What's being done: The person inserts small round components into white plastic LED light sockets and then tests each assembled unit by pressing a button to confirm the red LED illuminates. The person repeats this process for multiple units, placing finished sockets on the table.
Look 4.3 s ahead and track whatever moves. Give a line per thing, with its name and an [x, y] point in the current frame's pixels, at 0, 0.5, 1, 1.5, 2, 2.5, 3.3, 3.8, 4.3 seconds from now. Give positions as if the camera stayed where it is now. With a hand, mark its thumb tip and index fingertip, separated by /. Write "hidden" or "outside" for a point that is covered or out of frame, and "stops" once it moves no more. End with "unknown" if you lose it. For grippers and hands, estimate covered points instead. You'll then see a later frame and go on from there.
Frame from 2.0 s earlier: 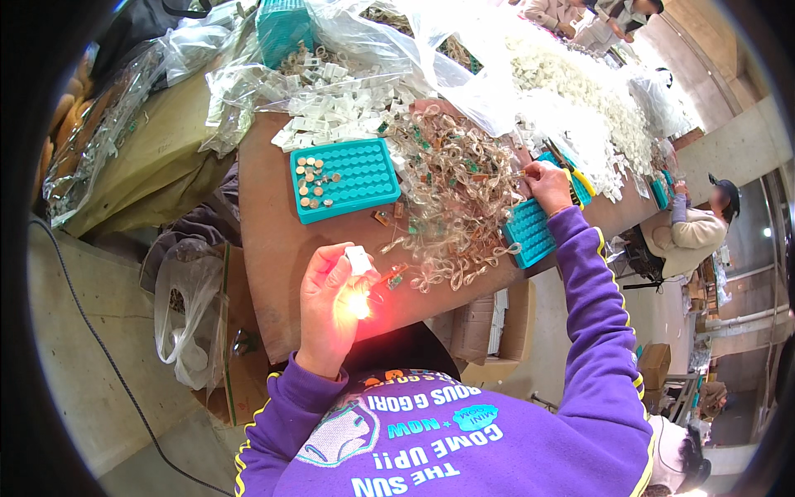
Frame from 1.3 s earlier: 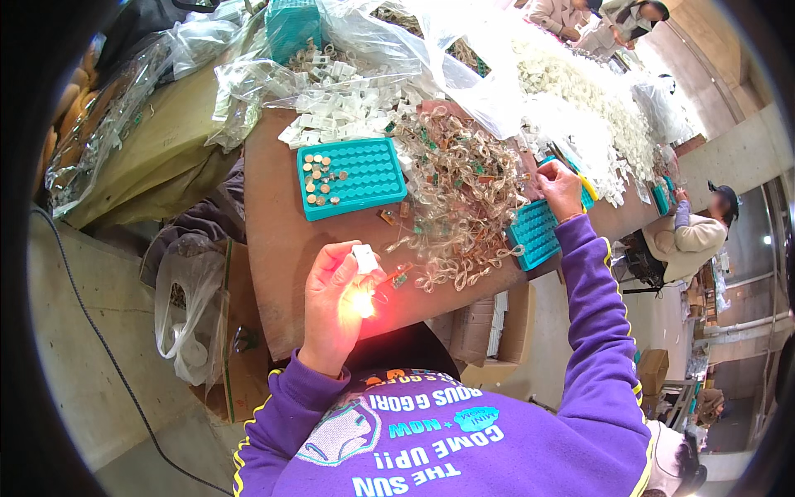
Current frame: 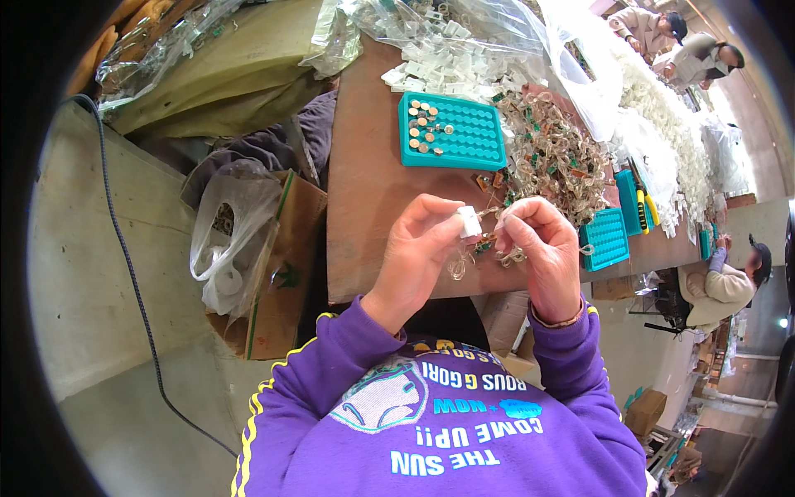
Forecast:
white plastic LED socket: [468, 221] [468, 220] [481, 236] [467, 226] [471, 233] [477, 240] [474, 235] stops
left hand: [452, 219]/[456, 208] [454, 218]/[456, 204] [471, 227]/[477, 220] [453, 211]/[469, 209] [458, 217]/[479, 215] [470, 226]/[481, 221] [464, 222]/[478, 219] stops
right hand: [509, 219]/[505, 223] [500, 212]/[495, 215] [491, 217]/[486, 217] [489, 226]/[494, 223] [494, 232]/[499, 228] [500, 239]/[500, 234] [488, 232]/[493, 228] [484, 230]/[488, 228] [483, 231]/[487, 228]

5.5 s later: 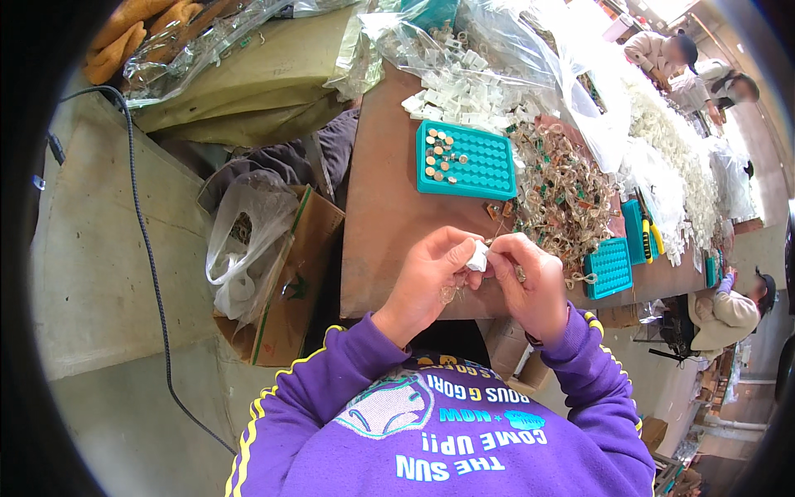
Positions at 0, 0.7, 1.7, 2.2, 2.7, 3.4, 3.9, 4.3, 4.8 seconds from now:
white plastic LED socket: hidden hidden hidden [400, 80] [411, 195] [429, 236] [433, 256] [434, 281] [455, 302]
green circuit board with LED wire: hidden hidden hidden hidden [542, 116] [478, 241] [481, 265] [491, 273] [483, 256]
left hand: [466, 242]/[479, 245] [475, 251]/[483, 252] [409, 110]/[388, 105] [389, 81]/[387, 79] [403, 187]/[415, 181] [473, 245]/[474, 230] [475, 278]/[481, 263] [468, 297]/[456, 301] [467, 298]/[461, 292]
right hand: [491, 256]/[492, 254] [495, 267]/[501, 264] [529, 298]/[530, 295] [554, 217]/[554, 212] [552, 122]/[543, 111] [490, 242]/[489, 228] [493, 263]/[489, 257] [504, 265]/[501, 257] [486, 259]/[488, 249]

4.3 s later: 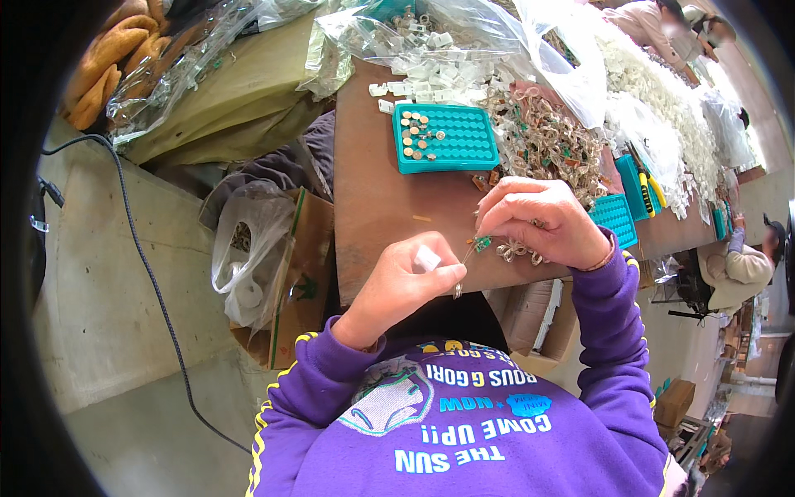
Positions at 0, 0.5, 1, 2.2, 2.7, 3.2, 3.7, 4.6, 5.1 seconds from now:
white plastic LED socket: [426, 258] [451, 276] [449, 277] [441, 232] [460, 258] [436, 232] [430, 224] [414, 195] [414, 191]
green circuit board with LED wire: [481, 242] [472, 227] [467, 224] [456, 246] [461, 282] [450, 257] [446, 250] hidden hidden
left hand: [462, 269]/[451, 275] [462, 272]/[455, 265] [451, 269]/[447, 264] [441, 256]/[430, 235] [455, 288]/[447, 271] [439, 256]/[427, 246] [426, 239]/[419, 236] [403, 200]/[406, 200] [400, 200]/[409, 197]
right hand: [493, 232]/[488, 224] [476, 229]/[477, 219] [470, 232]/[466, 224] [464, 250]/[458, 247] [465, 288]/[469, 282] [454, 263]/[461, 261] [452, 258]/[456, 257] [451, 133]/[451, 125] [444, 131]/[438, 125]

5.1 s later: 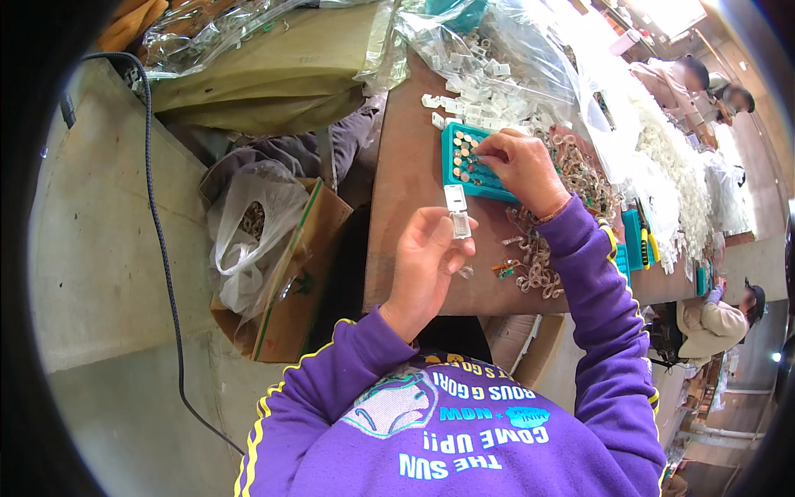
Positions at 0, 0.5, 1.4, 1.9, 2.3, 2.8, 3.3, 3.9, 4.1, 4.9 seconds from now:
white plastic LED socket: [457, 211] [460, 214] [471, 219] [456, 213] [459, 214] [473, 223] [479, 229] [499, 243] [503, 245] [507, 248]
silver button cell battery: hidden [484, 165] [475, 229] hidden hidden hidden hidden hidden hidden hidden
silver button cell battery: hidden hidden hidden [473, 137] [485, 150] [473, 227] hidden hidden hidden hidden
left hand: [443, 217]/[450, 215] [448, 221]/[451, 215] [458, 225]/[461, 223] [442, 215]/[451, 216] [447, 220]/[452, 217] [460, 229]/[463, 228] [461, 236]/[470, 230] [486, 236]/[491, 228] [498, 243]/[501, 233] [498, 248]/[500, 235]
right hand: [486, 158]/[482, 151] [488, 169]/[489, 160] [487, 235]/[480, 223] [482, 139]/[477, 130] [488, 159]/[487, 154] [486, 234]/[485, 224] [494, 229]/[489, 208] [504, 241]/[502, 220] [511, 236]/[511, 222] [509, 258]/[512, 236]

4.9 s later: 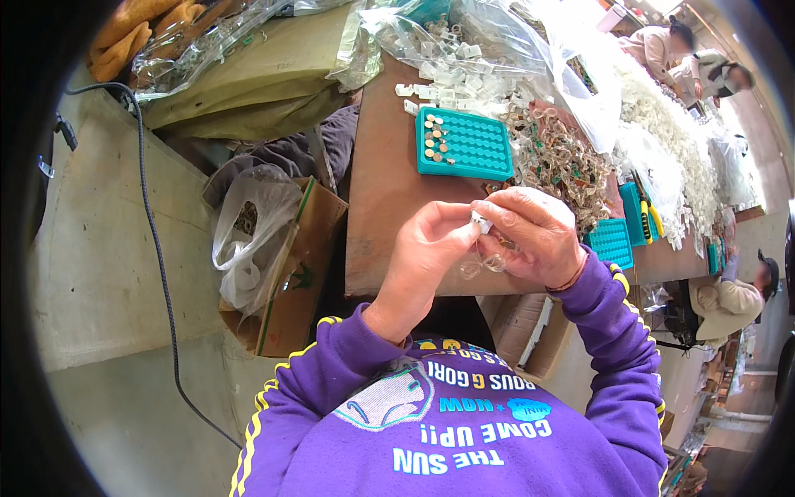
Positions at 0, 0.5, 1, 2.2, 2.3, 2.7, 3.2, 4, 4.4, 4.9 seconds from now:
white plastic LED socket: [481, 222] [457, 213] [446, 219] [464, 217] [464, 217] [468, 221] [471, 222] [465, 226] [492, 171] hidden
left hand: [471, 223]/[475, 211] [435, 209]/[450, 193] [430, 217]/[435, 207] [445, 215]/[455, 204] [445, 213]/[457, 201] [452, 213]/[466, 201] [459, 215]/[469, 207] [453, 216]/[466, 209] [492, 186]/[505, 159] [404, 95]/[406, 83]
right hand: [486, 234]/[482, 209] [474, 238]/[473, 206] [622, 196]/[622, 184] [605, 169]/[601, 164] [555, 201]/[544, 194] [490, 215]/[479, 201] [488, 222]/[489, 213] [481, 228]/[480, 224] [507, 251]/[512, 246] [523, 277]/[527, 275]

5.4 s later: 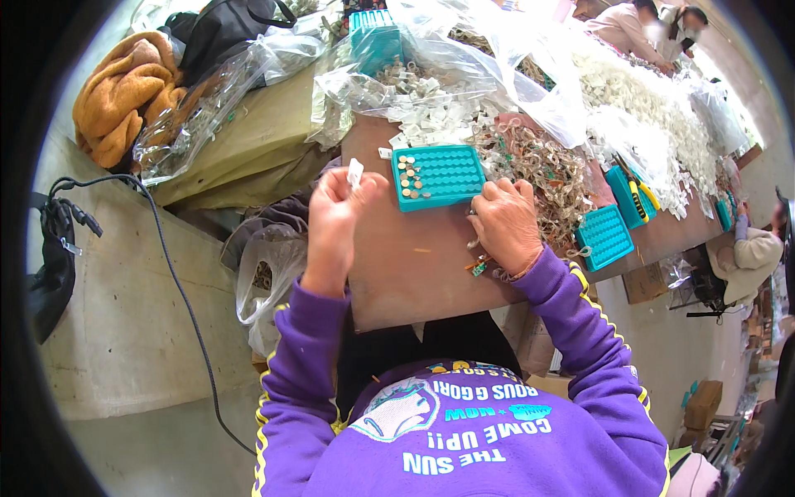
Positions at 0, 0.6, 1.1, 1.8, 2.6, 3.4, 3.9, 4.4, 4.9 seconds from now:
white plastic LED socket: [355, 173] [416, 236] [416, 243] [411, 261] [426, 250] [440, 244] [449, 252] [468, 275] [435, 250]
green circuit board with LED wire: hidden [478, 186] [456, 252] [445, 251] [460, 253] [453, 263] [454, 270] [463, 293] [449, 273]
left hand: [371, 181]/[366, 176] [417, 242]/[427, 224] [437, 249]/[438, 241] [441, 255]/[433, 253] [435, 259]/[432, 240] [447, 267]/[437, 258] [449, 274]/[441, 262] [457, 299]/[451, 284] [442, 266]/[431, 261]
right hand: [472, 213]/[482, 213] [487, 185]/[470, 179] [457, 249]/[446, 232] [457, 268]/[459, 253] [464, 262]/[463, 255] [462, 265]/[456, 266] [463, 269]/[462, 273] [466, 297]/[444, 286] [457, 280]/[463, 279]

